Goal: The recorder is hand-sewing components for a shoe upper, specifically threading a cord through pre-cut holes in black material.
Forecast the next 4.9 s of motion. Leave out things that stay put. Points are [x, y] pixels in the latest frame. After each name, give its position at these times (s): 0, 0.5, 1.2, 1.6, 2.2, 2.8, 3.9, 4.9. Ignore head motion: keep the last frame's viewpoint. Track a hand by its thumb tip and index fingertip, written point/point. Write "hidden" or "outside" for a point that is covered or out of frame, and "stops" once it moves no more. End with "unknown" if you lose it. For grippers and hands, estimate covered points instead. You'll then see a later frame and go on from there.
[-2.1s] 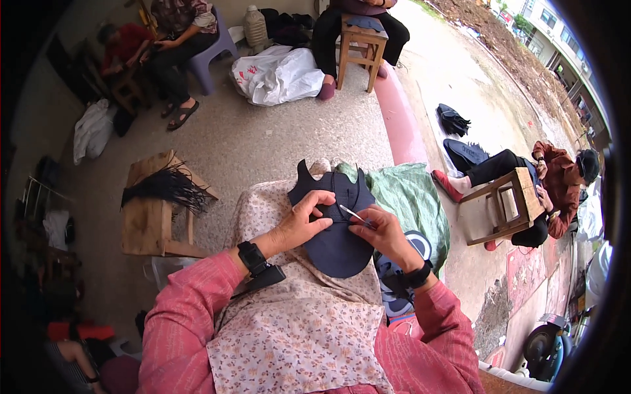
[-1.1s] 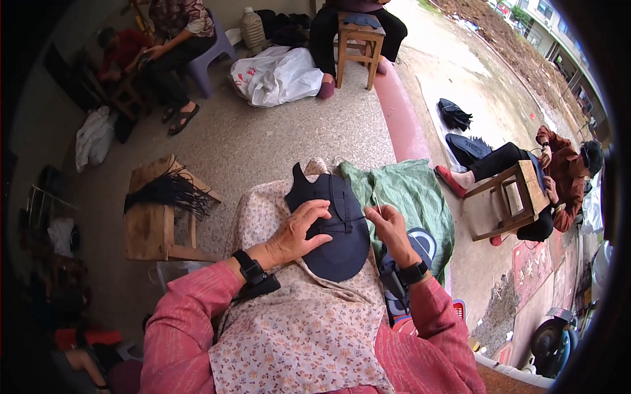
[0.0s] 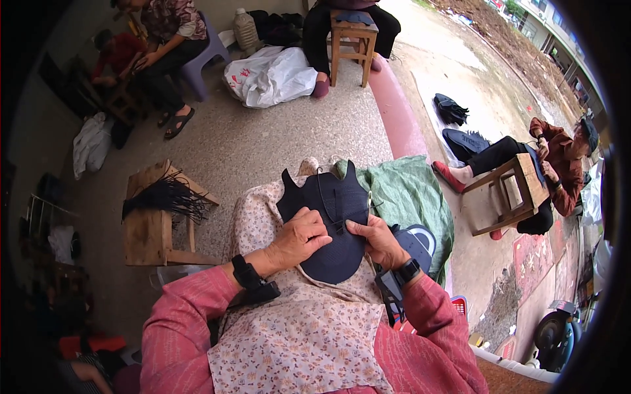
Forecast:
dark navy shoe upper: [330, 223] [329, 224] [328, 227] [327, 224] [328, 227] [323, 231] [323, 230] [314, 236]
black cord: [326, 210] [322, 208] [324, 208] [322, 209] [321, 211] [327, 205] [319, 157] [325, 167]
metal lacing needle: hidden hidden hidden hidden hidden [346, 221] [351, 221] [344, 165]
left hand: [328, 240]/[322, 237] [328, 229]/[325, 222] [312, 202]/[312, 203] [317, 244]/[317, 232] [311, 236]/[308, 227] [332, 199]/[330, 201] [324, 134]/[344, 145] [331, 140]/[347, 137]
right hand: [349, 223]/[344, 218] [348, 226]/[343, 219] [343, 235]/[338, 223] [342, 235]/[338, 221] [343, 236]/[340, 226] [343, 234]/[343, 235] [351, 230]/[355, 232] [327, 185]/[319, 173]

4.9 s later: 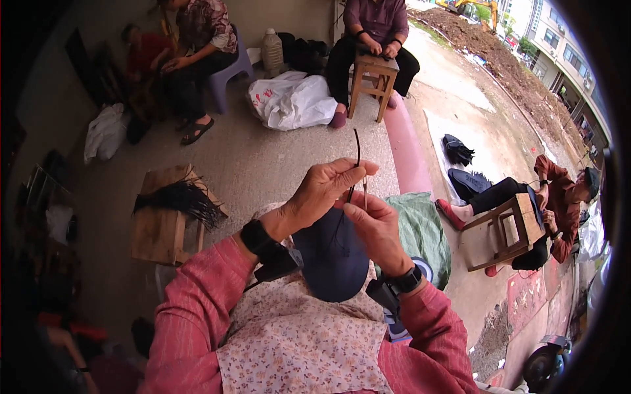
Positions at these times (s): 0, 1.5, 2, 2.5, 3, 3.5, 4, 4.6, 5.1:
black cord: [351, 191] [342, 233] [339, 228] [341, 232] [340, 233] [345, 242] [368, 187] [390, 180] [392, 184]
metal lacing needle: [365, 192] [369, 238] [341, 242] [332, 272] [331, 277] [329, 286] [329, 284] [331, 282] [334, 279]
left hand: [361, 169]/[371, 168] [329, 251]/[328, 244] [329, 250]/[329, 243] [333, 254]/[332, 250] [329, 238]/[326, 234] [349, 251]/[344, 240] [367, 191]/[367, 207] [383, 178]/[392, 188] [390, 192]/[397, 197]
right hand: [349, 207]/[342, 196] [354, 243]/[355, 243] [339, 248]/[345, 243] [343, 275]/[334, 262] [338, 280]/[328, 270] [337, 289]/[325, 280] [336, 287]/[325, 278] stops

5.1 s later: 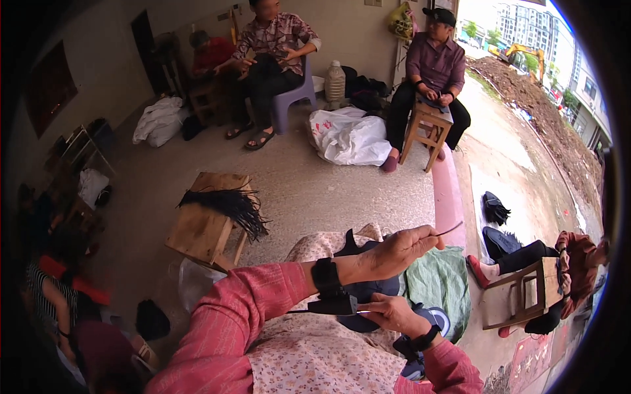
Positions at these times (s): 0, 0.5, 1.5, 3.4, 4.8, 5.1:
black cord: [440, 234] [446, 238] [443, 241] [443, 244] [430, 221] [405, 205]
metal lacing needle: [365, 312] [364, 311] [363, 310] [362, 310] [361, 309] [374, 303]
left hand: [437, 241]/[441, 246] [442, 246]/[446, 258] [439, 251]/[444, 259] [438, 253]/[441, 262] [428, 229]/[433, 241] [405, 210]/[417, 225]
right hand: [365, 316]/[357, 308] [365, 316]/[357, 308] [365, 315]/[357, 308] [365, 314]/[357, 308] [365, 314]/[357, 307] [375, 309]/[369, 301]

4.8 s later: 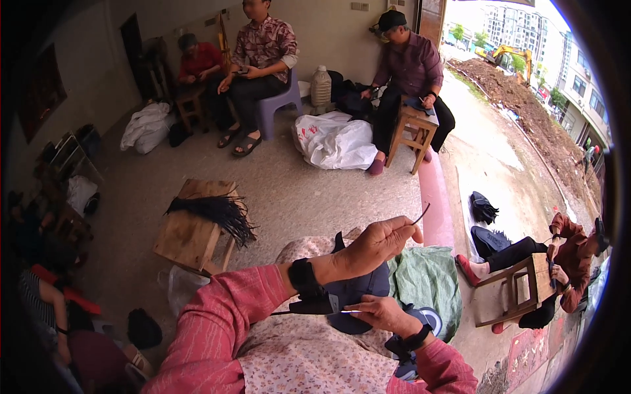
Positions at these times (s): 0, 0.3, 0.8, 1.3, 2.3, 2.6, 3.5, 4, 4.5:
black cord: [415, 223] [388, 208] [393, 211] [375, 262] [375, 243] [376, 231] [376, 262] [385, 265] [389, 281]
metal lacing needle: [351, 311] [363, 305] [361, 287] [351, 281] [349, 277] [354, 272] [373, 266] [389, 253] [440, 268]
left hand: [413, 230]/[419, 242] [390, 212]/[403, 226] [395, 216]/[407, 229] [401, 209]/[415, 229] [376, 172]/[408, 202] [389, 172]/[402, 173] [361, 282]/[363, 271] [370, 283]/[366, 285] [353, 257]/[351, 273]
right hand: [355, 316]/[347, 310] [364, 311]/[358, 303] [360, 296]/[364, 286] [352, 288]/[350, 279] [351, 286]/[353, 284] [355, 283]/[354, 284] [370, 277]/[366, 279] [386, 265]/[381, 268] [435, 271]/[428, 271]

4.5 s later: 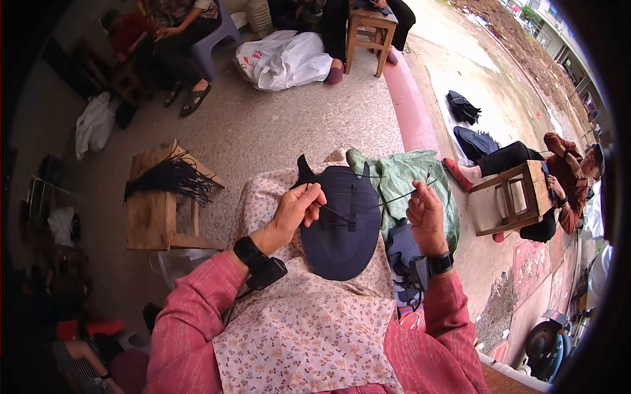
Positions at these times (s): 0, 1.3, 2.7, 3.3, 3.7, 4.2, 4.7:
black cord: [367, 208] [377, 308] [333, 215] [335, 205] [335, 205] [340, 222] [340, 221]
metal lacing needle: [427, 180] [338, 224] hidden [358, 207] [356, 209] [366, 215] [362, 205]
left hand: [317, 185]/[321, 204] [374, 317]/[374, 306] [316, 209]/[303, 196] [332, 219]/[331, 198] [336, 227]/[333, 200] [323, 232]/[322, 206] [329, 208]/[324, 204]
right hand: [423, 184]/[414, 185] [351, 236]/[338, 225] [408, 202]/[405, 205] [358, 220]/[363, 213] [350, 232]/[356, 220] [362, 233]/[364, 217] [355, 231]/[359, 218]

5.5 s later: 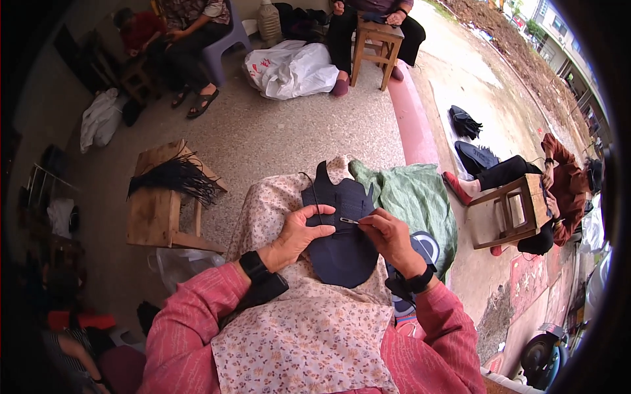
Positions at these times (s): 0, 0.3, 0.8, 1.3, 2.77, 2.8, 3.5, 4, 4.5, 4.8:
black cord: [317, 205] [317, 205] [317, 205] [319, 194] [333, 214] [337, 218] [330, 194] [331, 195] [321, 204] [328, 209]
metal lacing needle: [351, 222] [351, 224] [344, 221] [332, 219] hidden hidden [330, 218] [336, 220] [330, 223] [331, 220]
left hand: [334, 230]/[334, 213] [332, 231]/[333, 212] [333, 231]/[338, 212] [302, 196]/[299, 174] [331, 227]/[341, 224] [333, 233]/[343, 231] [325, 212]/[330, 208] [328, 218]/[332, 214] [322, 230]/[323, 217] [311, 212]/[309, 207]
right hand: [364, 227]/[363, 222] [363, 228]/[366, 228] [355, 225]/[356, 224] [346, 224]/[349, 221] [346, 224]/[351, 219] [346, 223]/[351, 218] [345, 223]/[350, 220] stops

